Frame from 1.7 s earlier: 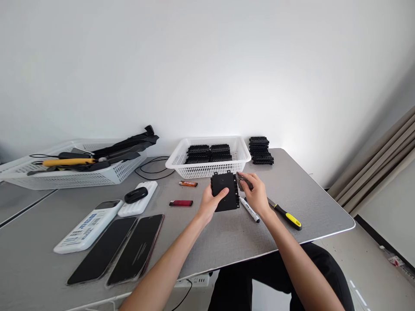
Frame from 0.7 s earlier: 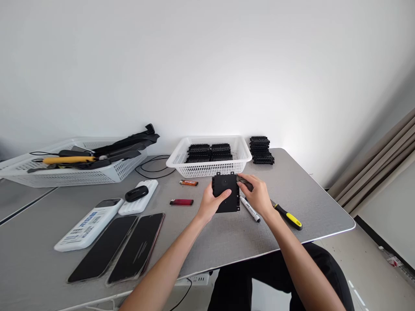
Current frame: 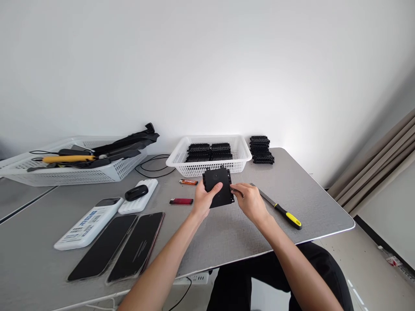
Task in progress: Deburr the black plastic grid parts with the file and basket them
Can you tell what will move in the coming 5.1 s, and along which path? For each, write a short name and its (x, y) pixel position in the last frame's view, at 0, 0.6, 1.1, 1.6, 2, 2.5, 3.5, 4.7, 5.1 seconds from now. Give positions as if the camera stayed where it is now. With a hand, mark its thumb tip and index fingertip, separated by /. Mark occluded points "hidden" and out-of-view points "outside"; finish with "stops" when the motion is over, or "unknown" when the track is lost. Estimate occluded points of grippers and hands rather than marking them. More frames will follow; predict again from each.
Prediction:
black plastic grid part: (219, 187) (216, 186) (225, 191) (220, 188) (225, 187) (218, 184) (214, 181) (222, 185) (228, 187)
gray sanding cloth: (237, 192) (232, 194) (248, 181) (238, 192) (243, 190) (241, 192) (228, 195) (228, 203) (231, 196)
left hand: (222, 184)/(217, 177) (221, 183)/(215, 176) (229, 189)/(223, 177) (224, 186)/(215, 178) (217, 192)/(218, 198) (215, 187)/(208, 180) (198, 179)/(217, 174) (206, 182)/(224, 178) (212, 185)/(230, 183)
right hand: (234, 190)/(226, 188) (241, 196)/(229, 200) (245, 180)/(239, 176) (238, 192)/(229, 193) (241, 182)/(239, 182) (235, 187)/(238, 184) (230, 195)/(224, 192) (227, 202)/(221, 202) (229, 194)/(223, 191)

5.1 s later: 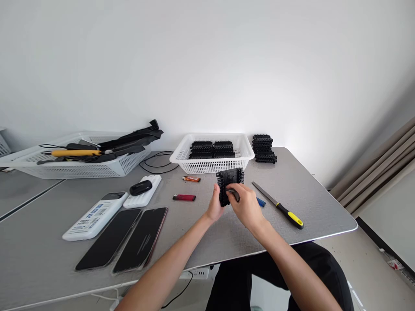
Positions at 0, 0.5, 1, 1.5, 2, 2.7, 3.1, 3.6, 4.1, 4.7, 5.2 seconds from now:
black plastic grid part: (230, 185) (232, 186) (228, 185) (238, 195) (229, 186) (228, 183) (233, 175) (228, 174) (229, 173) (235, 176) (237, 176)
gray sanding cloth: (233, 194) (240, 191) (247, 185) (244, 186) (265, 176) (235, 208) stops
white marker pen: (257, 209) (257, 209) (257, 209) (257, 209) (257, 209) (257, 209) (257, 209) (250, 202) (256, 195) (271, 178) (257, 183)
left hand: (215, 182)/(232, 181) (220, 184)/(236, 182) (214, 179)/(234, 178) (229, 187)/(245, 184) (217, 179)/(233, 179) (215, 176)/(226, 176) (229, 184)/(231, 179) (226, 182)/(225, 178) (226, 182)/(226, 178) (231, 186)/(231, 179) (232, 187)/(234, 180)
right hand: (231, 192)/(226, 188) (239, 190)/(235, 193) (242, 184)/(237, 180) (244, 183)/(235, 182) (259, 175)/(254, 172) (236, 189)/(233, 183) (244, 182)/(243, 181) (252, 202)/(249, 199) (251, 189)/(247, 189) (252, 179)/(251, 184) (242, 187)/(244, 192)

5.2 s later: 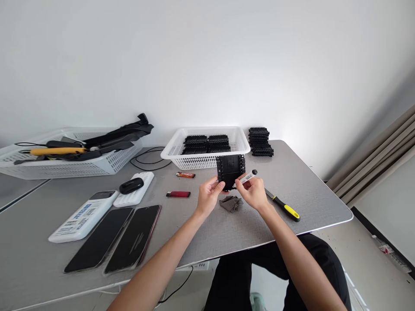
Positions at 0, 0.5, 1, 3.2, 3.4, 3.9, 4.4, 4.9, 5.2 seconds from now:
black plastic grid part: (231, 171) (229, 170) (232, 173) (220, 168) (220, 168) (220, 170) (212, 166) (191, 148) (195, 153)
white marker pen: (246, 179) (251, 177) (249, 188) (257, 191) (253, 196) (248, 193) (248, 206) stops
left hand: (226, 183)/(228, 176) (225, 182)/(227, 175) (228, 183)/(230, 177) (215, 176)/(218, 174) (215, 176)/(218, 175) (214, 176)/(218, 176) (203, 160)/(209, 162) (179, 144)/(182, 139) (179, 151)/(184, 152)
right hand: (237, 182)/(239, 187) (240, 180)/(241, 185) (239, 184)/(239, 185) (248, 201)/(253, 180) (246, 210)/(251, 187) (253, 207)/(243, 193) (230, 159)/(229, 163) (203, 145)/(204, 148) (205, 155)/(205, 156)

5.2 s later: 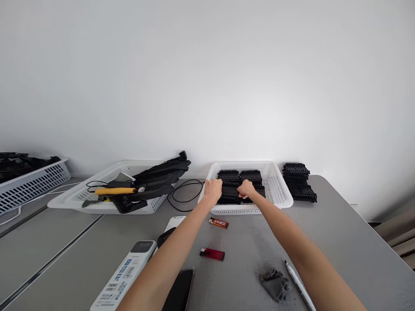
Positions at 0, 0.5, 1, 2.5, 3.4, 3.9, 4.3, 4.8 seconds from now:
black plastic grid part: hidden hidden hidden (305, 199) (295, 227) (282, 217) (273, 225) (270, 224)
blue lighter: (305, 263) (305, 263) (305, 263) (305, 263) (305, 263) (305, 263) (302, 260) (300, 243)
left hand: (216, 189)/(220, 189) (229, 200)/(229, 193) (227, 201)/(228, 196) (272, 232)/(268, 221) (285, 236)/(278, 219) (272, 229)/(265, 208) (260, 236)/(256, 216) (258, 238)/(254, 217)
right hand: (239, 193)/(239, 193) (238, 194)/(238, 193) (240, 194)/(239, 192) (313, 218)/(300, 210) outside/(351, 299) outside (312, 265)/(304, 259) (306, 249)/(305, 250)

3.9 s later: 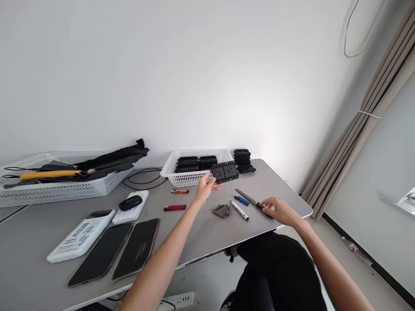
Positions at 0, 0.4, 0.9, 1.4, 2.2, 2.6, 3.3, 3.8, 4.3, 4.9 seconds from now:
black plastic grid part: (224, 172) (219, 178) (217, 179) (221, 183) (225, 184) (227, 184) (231, 188) (231, 188) (229, 186) (228, 186)
blue lighter: (242, 200) (241, 201) (240, 193) (241, 183) (240, 181) (224, 195) (222, 202) (223, 201) (231, 196) (240, 191)
left hand: (217, 176)/(214, 170) (209, 183)/(208, 178) (208, 185)/(207, 180) (210, 187)/(210, 182) (216, 190)/(216, 185) (217, 191)/(218, 186) (220, 195)/(223, 190) (222, 194)/(224, 190) (220, 193)/(222, 188) (219, 193)/(222, 187)
right hand: (265, 209)/(260, 208) (246, 201)/(243, 201) (243, 195)/(243, 197) (237, 182)/(235, 183) (235, 180)/(233, 186) (223, 186)/(221, 197) (222, 193)/(221, 201) (223, 193)/(223, 199) (231, 189)/(231, 195) (241, 185)/(241, 190)

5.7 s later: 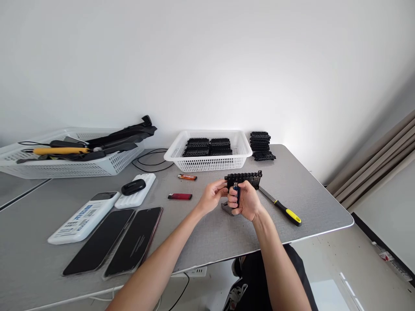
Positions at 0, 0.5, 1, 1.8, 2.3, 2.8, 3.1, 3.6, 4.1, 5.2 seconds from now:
black plastic grid part: (244, 180) (235, 173) (236, 178) (234, 181) (239, 182) (239, 181) (238, 182) (237, 180) (226, 173) (237, 177)
blue lighter: (237, 194) (246, 187) (262, 179) (248, 188) (238, 195) (241, 192) (243, 190) (238, 193) (251, 181) (231, 196)
left hand: (231, 189)/(235, 182) (226, 183)/(226, 174) (234, 192)/(230, 176) (230, 185)/(230, 178) (231, 188)/(234, 181) (231, 188)/(233, 183) (230, 187)/(232, 181) (231, 187)/(232, 182) (223, 180)/(221, 173) (228, 184)/(225, 180)
right hand: (237, 186)/(237, 193) (237, 181)/(243, 188) (250, 176)/(256, 181) (242, 178)/(241, 188) (236, 187)/(235, 193) (241, 183)/(240, 189) (244, 182)/(241, 188) (236, 180)/(235, 191) (239, 182)/(246, 183) (228, 186)/(228, 196)

